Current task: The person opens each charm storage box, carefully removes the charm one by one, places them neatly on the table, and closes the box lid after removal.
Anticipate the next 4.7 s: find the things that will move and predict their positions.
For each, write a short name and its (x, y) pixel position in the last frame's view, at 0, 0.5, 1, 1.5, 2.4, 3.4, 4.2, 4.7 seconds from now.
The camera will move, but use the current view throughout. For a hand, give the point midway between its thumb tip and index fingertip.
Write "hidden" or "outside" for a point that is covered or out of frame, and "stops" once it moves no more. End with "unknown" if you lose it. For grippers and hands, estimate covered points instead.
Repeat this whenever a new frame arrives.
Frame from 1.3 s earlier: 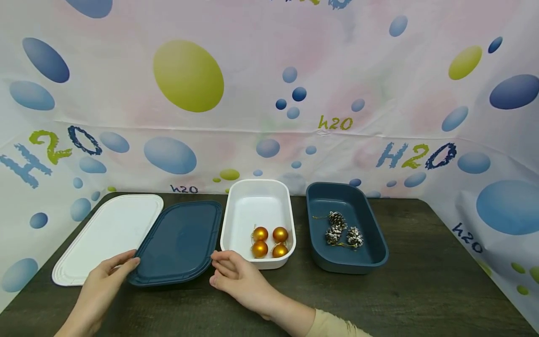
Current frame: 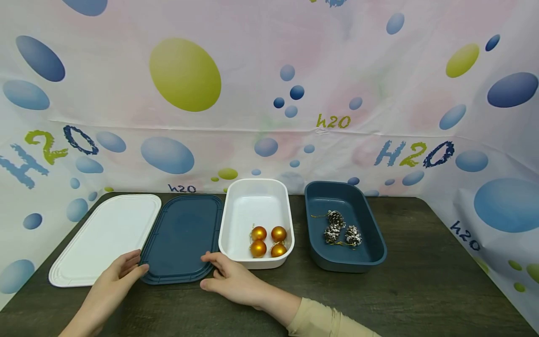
gold bauble: (258, 249) (258, 249) (258, 249) (258, 249) (258, 247) (246, 264) (232, 284) (230, 284)
left hand: (143, 255) (157, 251) (212, 241) (228, 241) stops
right hand: (198, 272) (204, 281) (238, 251) (253, 248) (254, 249) (247, 269) (230, 287) (226, 286)

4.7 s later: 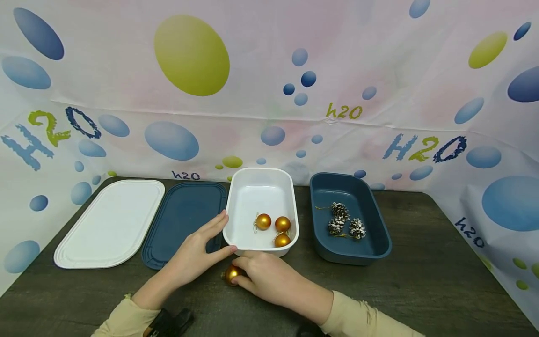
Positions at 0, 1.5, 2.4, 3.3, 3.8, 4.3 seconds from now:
gold bauble: (263, 222) (263, 222) (259, 239) (258, 273) stops
right hand: (231, 276) (261, 223) (259, 242) (256, 276) stops

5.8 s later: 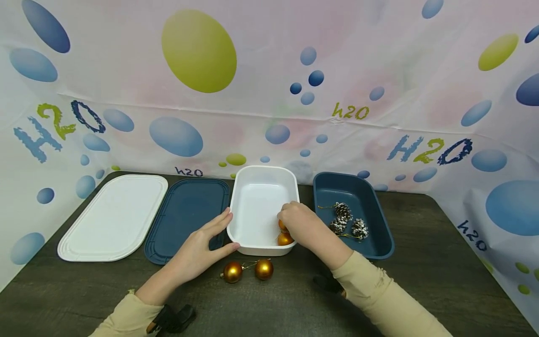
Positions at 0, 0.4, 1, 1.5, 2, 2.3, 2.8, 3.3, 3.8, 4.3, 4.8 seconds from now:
gold bauble: (283, 223) (280, 222) (283, 219) (293, 250) (293, 262) (295, 266) (294, 268) stops
right hand: (284, 225) (280, 222) (284, 222) (291, 253) (289, 266) (292, 272) (291, 275) (288, 274) (288, 267) (279, 230) (277, 235)

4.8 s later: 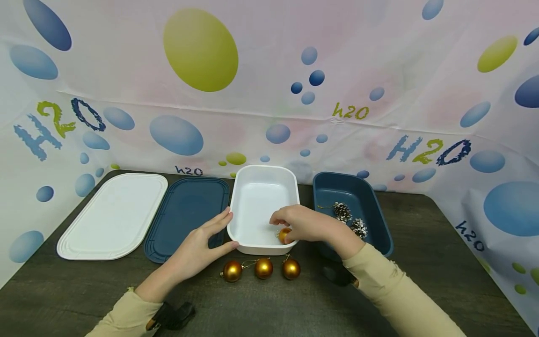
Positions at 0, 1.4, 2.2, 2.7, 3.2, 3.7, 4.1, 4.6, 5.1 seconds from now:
gold bauble: (286, 236) (302, 246) (313, 267) (311, 272) (312, 272) (311, 269) (320, 262) stops
right hand: (277, 234) (303, 250) (313, 270) (311, 272) (312, 272) (313, 268) (327, 262) (366, 233) (372, 234)

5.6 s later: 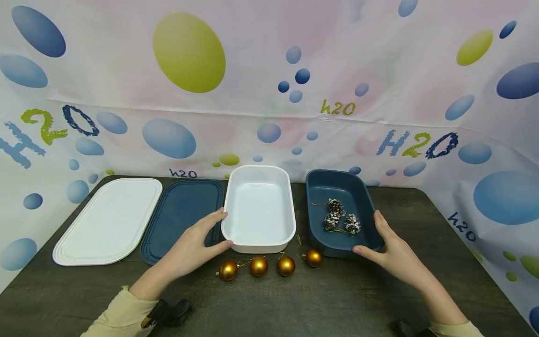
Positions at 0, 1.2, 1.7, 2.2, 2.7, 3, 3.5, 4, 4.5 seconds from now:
frosted pine cone ornament: (331, 222) (331, 222) (335, 218) (334, 220) (336, 221) (336, 221) (340, 222) (338, 218) (316, 224)
left hand: (229, 228) (333, 209) (342, 217) (334, 220) (333, 219) (333, 220) (337, 223) (335, 220) (313, 228)

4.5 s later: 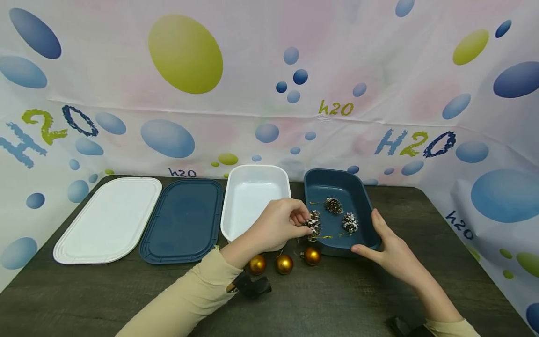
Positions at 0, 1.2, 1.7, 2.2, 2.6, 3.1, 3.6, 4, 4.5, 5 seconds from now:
frosted pine cone ornament: (313, 224) (236, 280) (225, 287) stops
left hand: (311, 228) (234, 289) (223, 296) (222, 297) (223, 297) (223, 297) (221, 295) (220, 274) (247, 245) (286, 228)

